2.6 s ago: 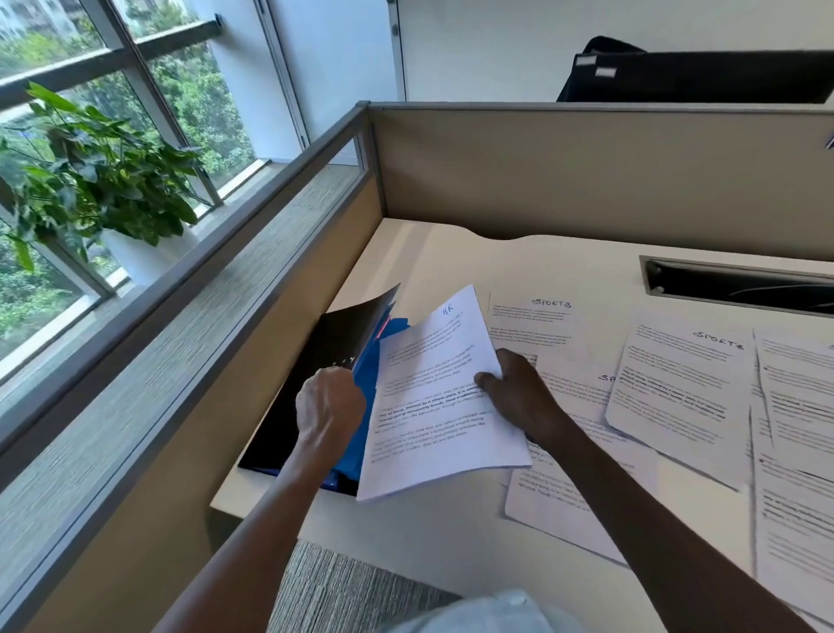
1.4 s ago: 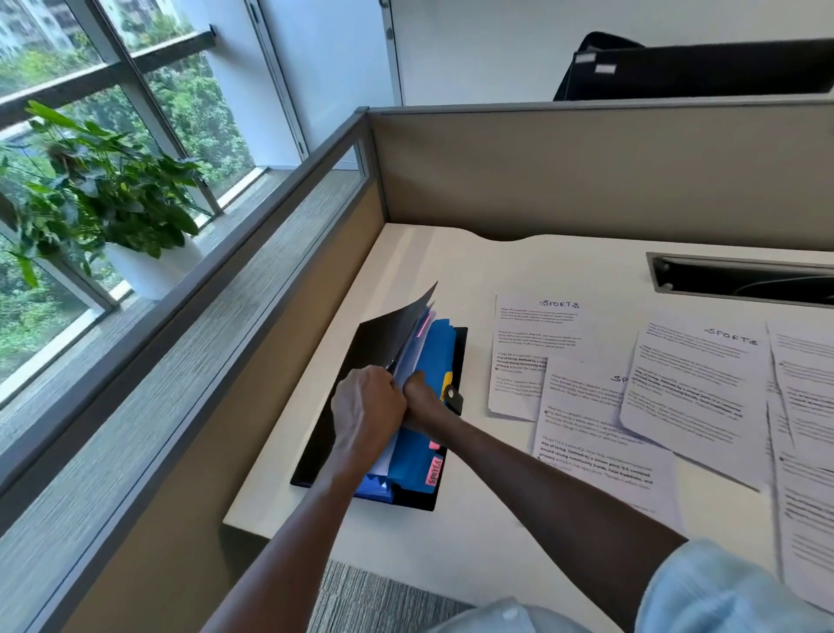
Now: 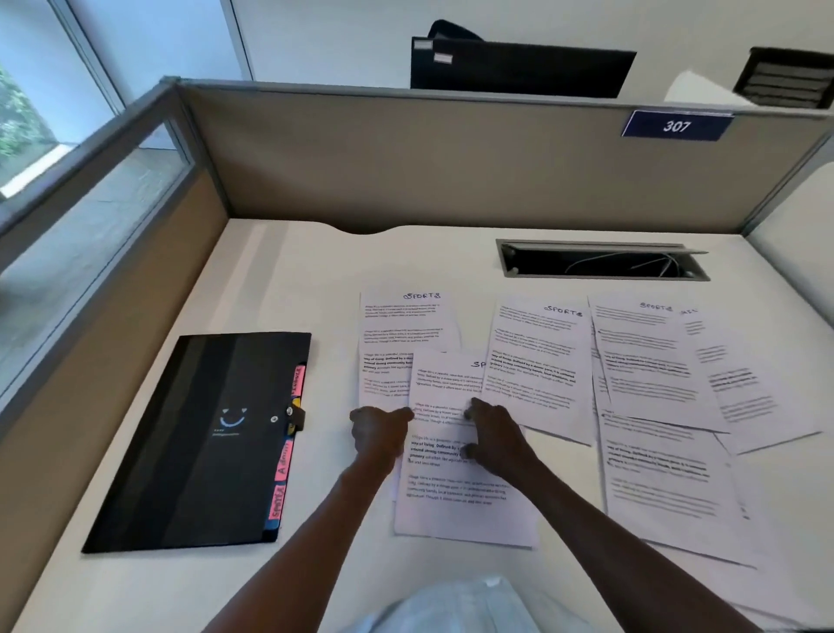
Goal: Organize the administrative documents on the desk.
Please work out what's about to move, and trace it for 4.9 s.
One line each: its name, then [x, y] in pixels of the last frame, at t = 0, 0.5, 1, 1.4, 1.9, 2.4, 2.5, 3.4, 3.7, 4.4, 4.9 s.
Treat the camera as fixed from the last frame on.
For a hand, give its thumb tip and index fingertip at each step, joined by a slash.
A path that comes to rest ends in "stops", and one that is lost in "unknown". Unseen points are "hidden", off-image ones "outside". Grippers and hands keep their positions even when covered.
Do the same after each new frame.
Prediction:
ADMIN sheet: hidden hidden hidden hidden [395, 388] [365, 376] [360, 363] [457, 386] [491, 391] [525, 408] [573, 409]
SPORTS sheet: [459, 450] [477, 462] [478, 477] [472, 450] [446, 427] [453, 437] [463, 453] [525, 511] stops
SPORTS sheet: [397, 346] [397, 346] [408, 361] [413, 346] [413, 303] [430, 342] stops
left hand: [409, 413]/[392, 421] [423, 418]/[442, 432] [420, 452]/[417, 448] [431, 441]/[434, 451] [407, 375]/[405, 392] [350, 349]/[348, 347] [333, 332]/[331, 325] [420, 425]/[411, 412] [459, 418]/[451, 413] [488, 396]/[488, 385] [539, 395]/[533, 388]
right hand: [461, 455]/[468, 422] [423, 430]/[456, 420] [426, 436]/[463, 415] [418, 424]/[463, 406] [449, 392]/[467, 427] [492, 432]/[496, 427] [501, 435]/[510, 425] [503, 382]/[512, 371] [540, 392]/[542, 385] [690, 414]/[730, 423] [723, 399]/[743, 405]

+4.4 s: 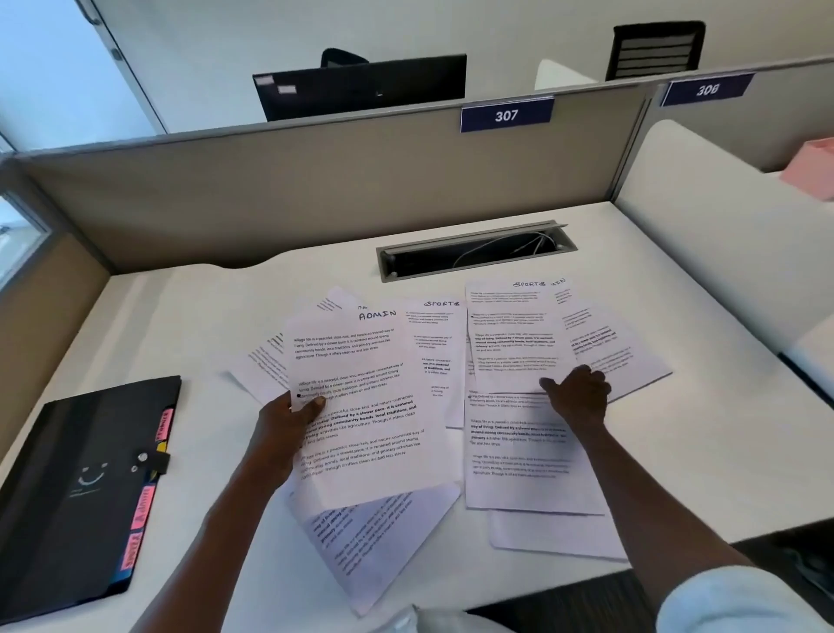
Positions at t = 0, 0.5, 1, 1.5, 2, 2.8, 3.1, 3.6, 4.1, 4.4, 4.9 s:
ADMIN sheet: [365, 407] [410, 399] [436, 396] [429, 374] [437, 357] [369, 312] [361, 311] hidden hidden hidden hidden
ADMIN sheet: [605, 343] [598, 334] [587, 340] [605, 301] [545, 256] [445, 335] [440, 345] [402, 374] [401, 375] [406, 376] [406, 362]
ADMIN sheet: [558, 530] [558, 530] [558, 530] [558, 530] [558, 530] [558, 530] [558, 530] [558, 530] [588, 509] [591, 473] [604, 415]
left hand: [323, 403]/[325, 393] [370, 393]/[370, 387] [400, 384]/[399, 381] [390, 365]/[394, 358] [393, 348]/[399, 342] [406, 348]/[418, 357] [375, 334]/[407, 340] [371, 381]/[365, 367] [370, 383]/[368, 366] [372, 369]/[372, 354] [369, 359]/[373, 346]
right hand: [542, 380]/[581, 381] [573, 359]/[597, 362] [603, 365]/[645, 350] [660, 308]/[657, 306] [621, 280]/[623, 283] [507, 366]/[518, 381] [502, 374]/[520, 387] [547, 417]/[593, 404] [570, 402]/[578, 417] [570, 362]/[584, 385] [618, 352]/[617, 357]

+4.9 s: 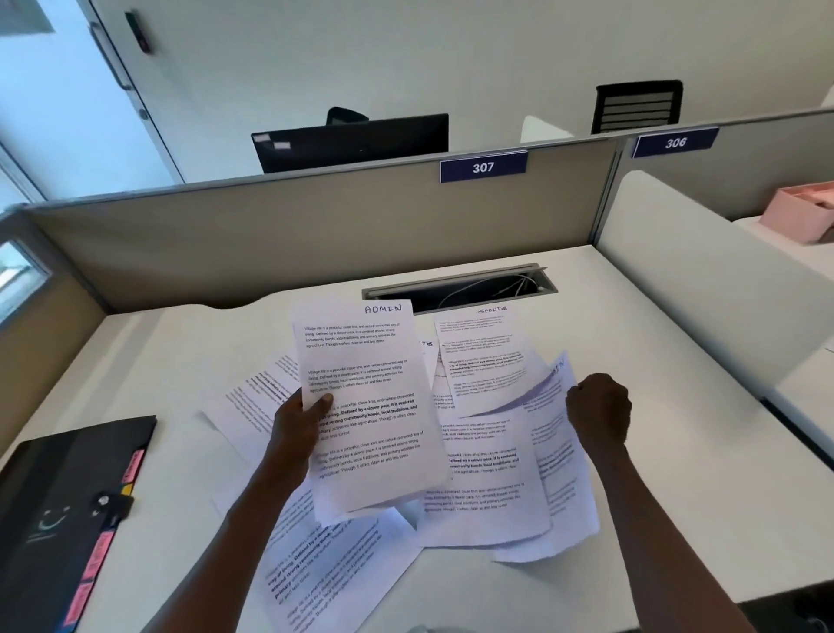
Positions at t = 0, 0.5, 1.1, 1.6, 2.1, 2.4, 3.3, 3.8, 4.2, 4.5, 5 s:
ADMIN sheet: [370, 405] [368, 396] [377, 366] [356, 330] [353, 322] [333, 331] hidden hidden hidden hidden hidden
ADMIN sheet: [560, 463] [581, 446] [557, 315] [451, 361] [418, 403] [397, 415] [381, 409] [369, 410] [369, 412] [366, 395] [331, 384]
SPORTS sheet: [485, 476] [485, 476] [485, 476] [485, 476] [485, 476] [485, 476] [485, 476] [485, 476] [485, 476] [485, 476] [492, 495]
left hand: [330, 401]/[335, 389] [334, 392]/[341, 377] [341, 364]/[348, 351] [378, 359]/[385, 356] [378, 400]/[382, 402] [363, 409]/[370, 417] [338, 404]/[338, 396] [340, 413]/[314, 403] [342, 424]/[315, 410] [341, 420]/[322, 406] [302, 407]/[291, 398]
right hand: [585, 396]/[585, 402] [612, 420]/[616, 417] [596, 295]/[606, 308] [487, 335]/[488, 335] [440, 380]/[438, 373] [425, 415]/[420, 405] [430, 390]/[433, 385] [414, 413]/[421, 399] [417, 421]/[419, 404] [416, 421]/[418, 404] [463, 496]/[486, 434]

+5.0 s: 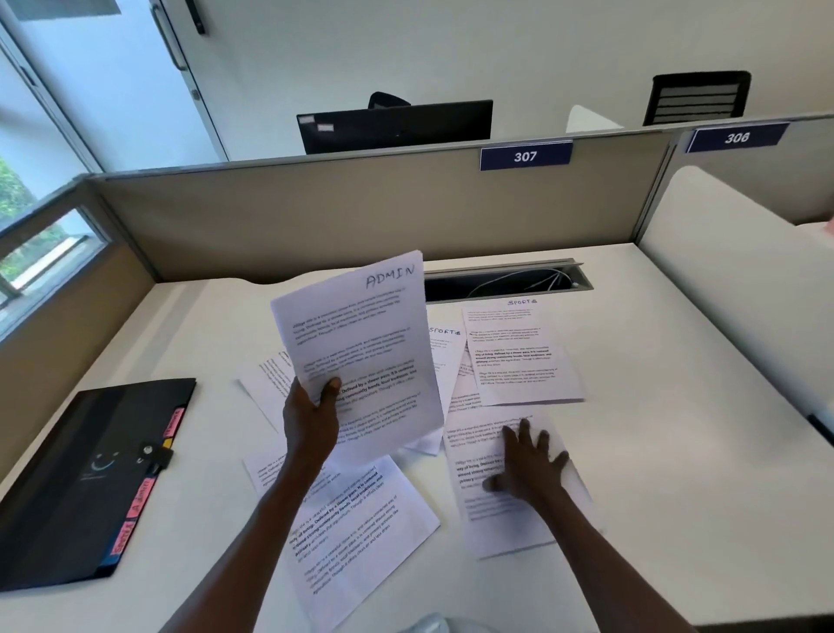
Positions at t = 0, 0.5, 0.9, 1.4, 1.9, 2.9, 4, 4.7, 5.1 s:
ADMIN sheet: [361, 359] [375, 357] [369, 344] [358, 322] [373, 326] [375, 334] [340, 314] [361, 301] hidden
ADMIN sheet: [461, 389] [461, 389] [461, 389] [461, 389] [514, 348] [486, 374] [431, 264] [443, 310] [478, 257]
SPORTS sheet: [519, 350] [519, 350] [519, 350] [544, 341] [603, 355] stops
SPORTS sheet: [512, 479] [514, 496] [559, 482] [688, 460] stops
left hand: [332, 380]/[322, 371] [347, 375]/[338, 366] [342, 366]/[333, 357] [331, 344]/[323, 334] [348, 345]/[341, 334] [345, 350]/[336, 339] [360, 346]/[368, 344] [365, 333]/[397, 356] [426, 329]/[421, 327]
right hand: [480, 482]/[508, 425] [502, 469]/[516, 439] [550, 450]/[567, 425] [513, 401]/[530, 379] [494, 413]/[509, 384] [510, 409]/[535, 403] [491, 335]/[493, 348] [471, 361]/[479, 355] [507, 338]/[518, 328]

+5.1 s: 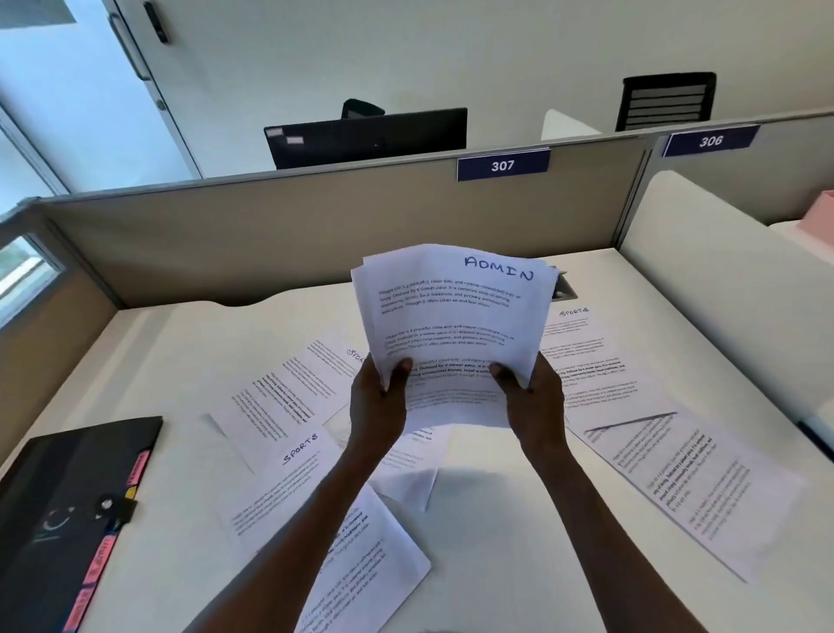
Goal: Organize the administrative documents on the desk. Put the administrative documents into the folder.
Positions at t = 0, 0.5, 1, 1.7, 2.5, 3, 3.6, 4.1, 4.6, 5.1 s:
black expanding folder: [63, 525] [63, 525] [63, 525] [63, 525] [63, 525] [63, 525] [29, 543] [12, 544] [11, 539] outside
ADMIN sheet: [453, 337] [456, 379] [446, 372] [344, 401] [281, 415] [259, 450] [238, 454] [214, 455] [201, 453] [170, 467]
left hand: [407, 360]/[401, 356] [417, 386]/[404, 371] [406, 398]/[393, 383] [294, 423]/[297, 405] [214, 455]/[211, 434] [65, 509]/[44, 500] [64, 521]/[53, 504] [33, 500]/[5, 515] [21, 550]/outside outside
right hand: [494, 366]/[505, 353] [487, 392]/[501, 381] [477, 404]/[487, 390] [375, 411]/[382, 402] [287, 461]/[300, 435] [271, 462]/[287, 438] [252, 462]/[263, 451] [225, 462]/[242, 445] [214, 460]/[229, 443] [188, 472]/[199, 460]

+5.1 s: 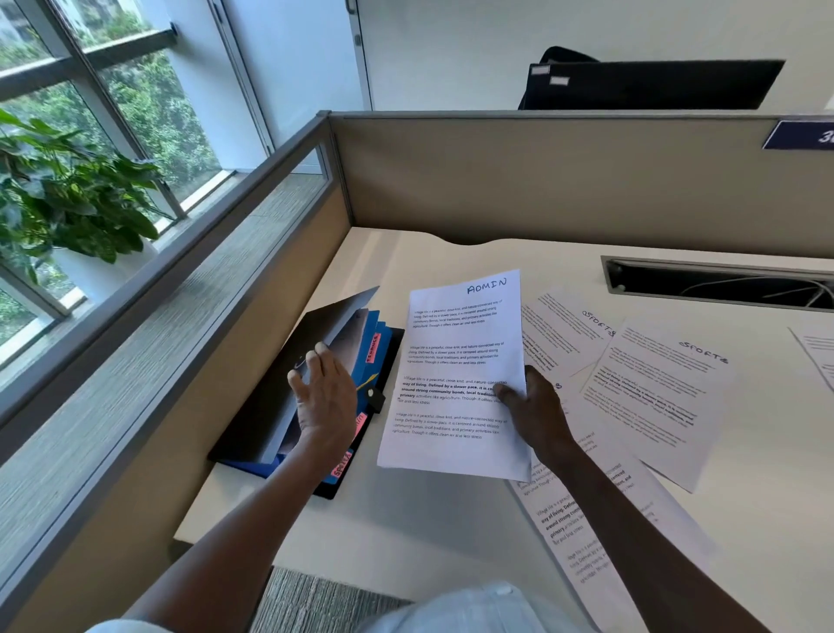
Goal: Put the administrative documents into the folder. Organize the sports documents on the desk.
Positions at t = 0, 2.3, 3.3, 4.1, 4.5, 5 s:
black expanding folder: [306, 398] [340, 402] [302, 397] stops
ADMIN sheet: [459, 376] [360, 354] hidden hidden hidden hidden
SPORTS sheet: [597, 522] [597, 522] [597, 522] [581, 484] [580, 437] [566, 389]
left hand: [327, 409]/[322, 356] [334, 374]/[316, 326] [371, 380]/[355, 351] [536, 450]/[537, 445] [536, 395]/[535, 389] [519, 376]/[524, 372]
right hand: [500, 385]/[503, 377] [347, 377]/[350, 377] [536, 402]/[533, 396] [617, 468]/[640, 439] [622, 441]/[635, 440] [643, 437]/[645, 426]

